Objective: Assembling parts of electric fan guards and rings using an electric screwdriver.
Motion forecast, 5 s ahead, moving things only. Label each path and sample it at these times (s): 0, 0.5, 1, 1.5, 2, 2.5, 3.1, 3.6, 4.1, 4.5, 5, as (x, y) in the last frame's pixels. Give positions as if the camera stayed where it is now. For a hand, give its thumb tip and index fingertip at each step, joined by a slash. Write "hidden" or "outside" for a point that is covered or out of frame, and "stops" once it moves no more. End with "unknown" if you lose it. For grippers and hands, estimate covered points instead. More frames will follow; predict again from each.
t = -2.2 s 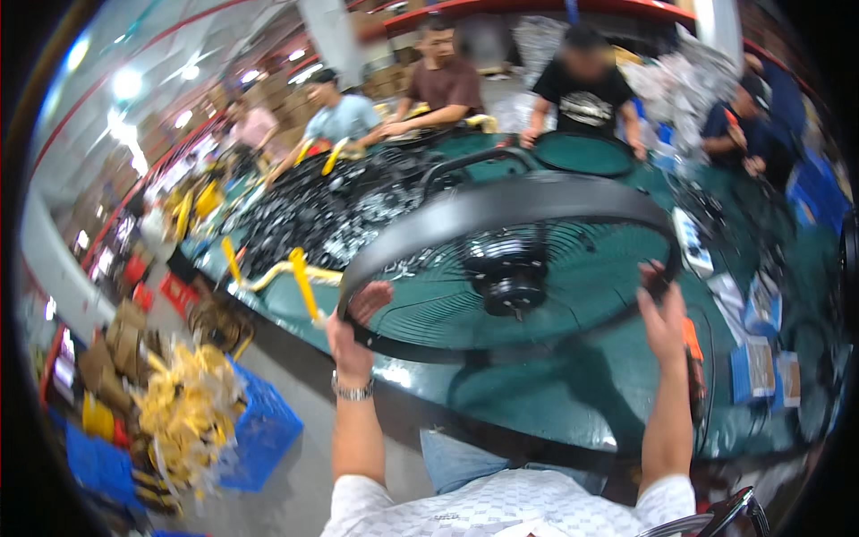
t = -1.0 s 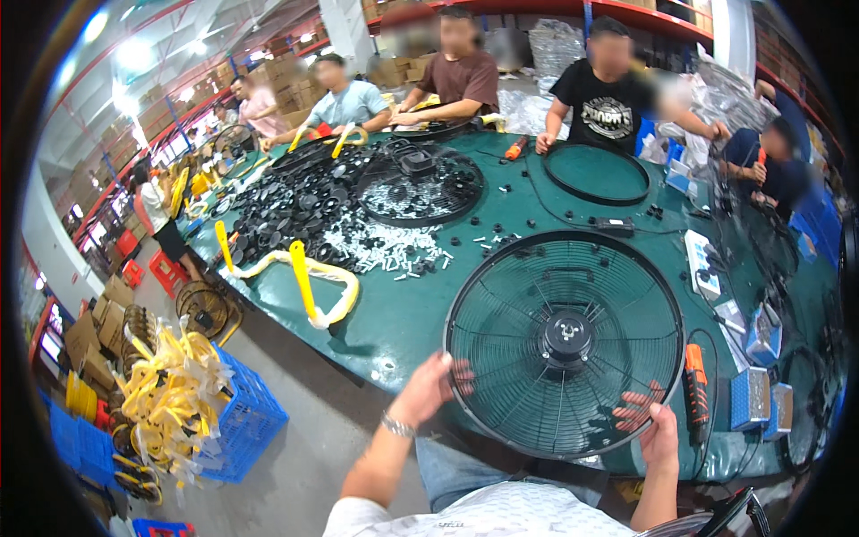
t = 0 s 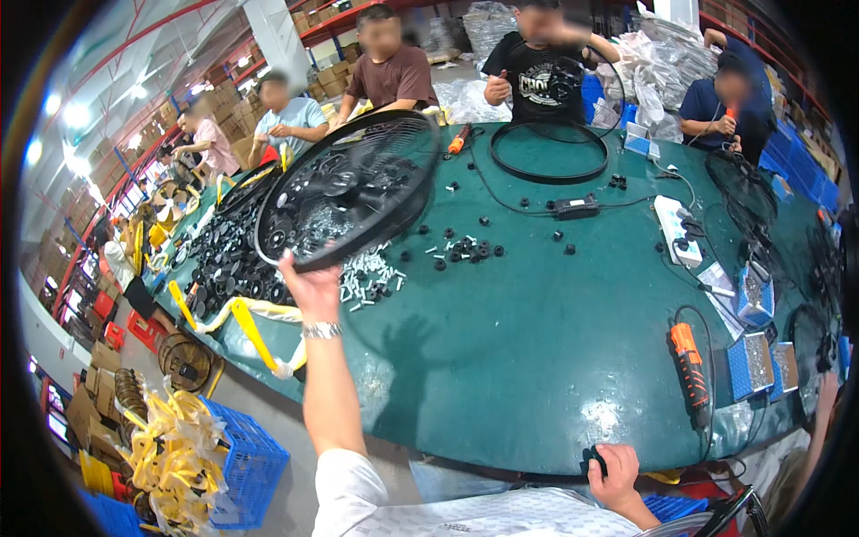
black fan guard with motor and rim: (349, 191) (329, 190) (309, 190) (289, 190) stops
right hand: (594, 463)/(601, 450) (580, 460)/(592, 445) (582, 458)/(591, 447) (589, 464)/(595, 452) (758, 314)/(756, 305) (768, 250)/(760, 254) (800, 360)/(795, 346) outside outside outside outside

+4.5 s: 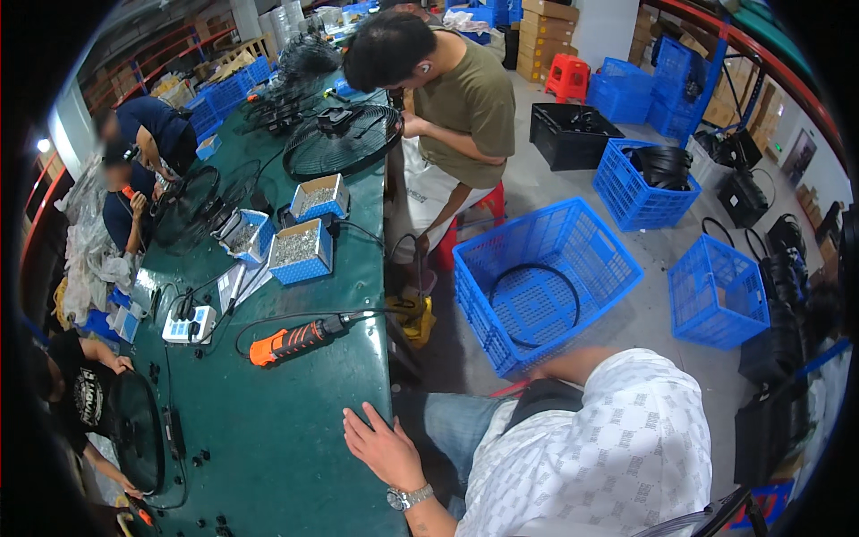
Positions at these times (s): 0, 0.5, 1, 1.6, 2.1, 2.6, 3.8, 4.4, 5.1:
black plastic ring: (534, 305) (534, 305) (534, 305) (534, 305) (535, 314) (537, 297) outside outside outside
black fan guard with motor and rim: (342, 138) (342, 138) (342, 138) (342, 138) (342, 138) (342, 138) (342, 138) (342, 138) (219, 424)
left hand: (394, 423)/(364, 408) (387, 424)/(358, 407) (383, 430)/(356, 412) (390, 390)/(340, 386) (368, 366)/(326, 348) (381, 398)/(338, 383) outside outside outside
right hand: (527, 393)/(526, 387) (553, 394)/(549, 390) (558, 395)/(553, 392) (521, 330)/(524, 328) (498, 352)/(501, 348) (523, 313)/(527, 305) unknown

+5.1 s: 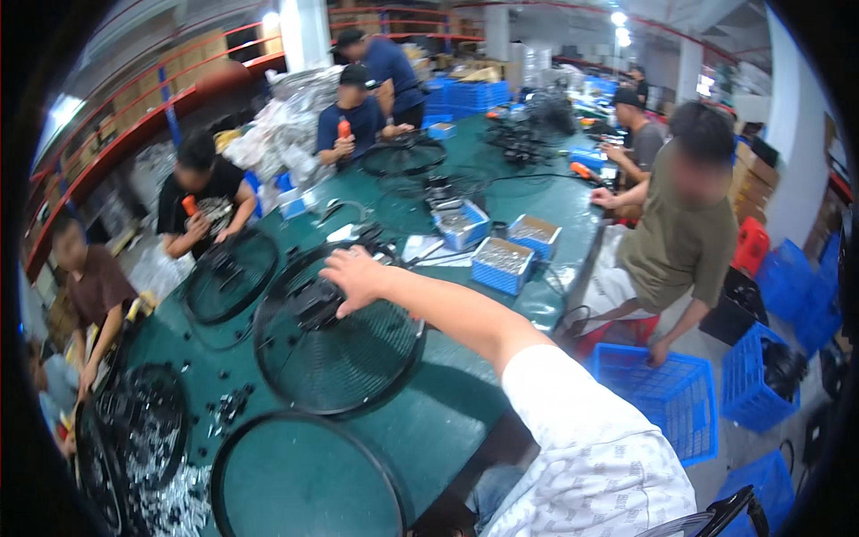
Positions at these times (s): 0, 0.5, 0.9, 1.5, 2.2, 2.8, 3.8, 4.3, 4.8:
black fan guard with motor and rim: (338, 329) (338, 325) (314, 271) (163, 405) (131, 443) (144, 433) hidden hidden (146, 428)
left hand: outside outside outside outside outside outside outside/(298, 535) outside outside
right hand: (345, 316)/(323, 273) (329, 326)/(298, 281) (303, 277)/(279, 224) (142, 383)/(139, 308) (115, 442)/(101, 397) (157, 433)/(139, 407) (616, 505)/(605, 528) (622, 524)/(611, 534) (613, 480)/(606, 481)

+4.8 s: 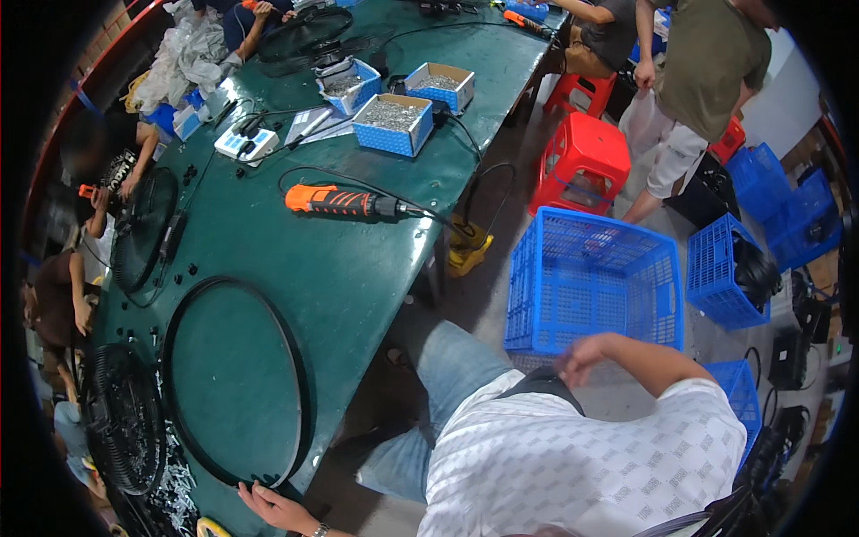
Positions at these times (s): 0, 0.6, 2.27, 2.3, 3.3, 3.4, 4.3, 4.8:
right hand: (559, 378)/(554, 375) (420, 353)/(402, 338) (291, 276)/(277, 270) (290, 276)/(277, 271) (299, 292)/(288, 299) (299, 293)/(288, 299) (303, 293)/(294, 303) (305, 301)/(296, 311)

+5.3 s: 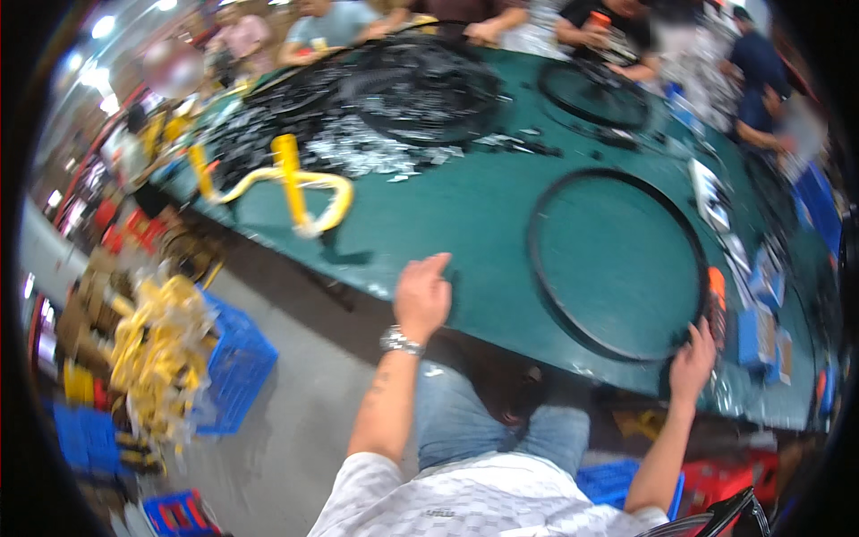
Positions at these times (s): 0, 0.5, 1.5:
black plastic ring: (617, 264) (641, 273) (687, 276)
right hand: (687, 349)/(690, 329) (632, 364)/(651, 353) (649, 338)/(669, 325)

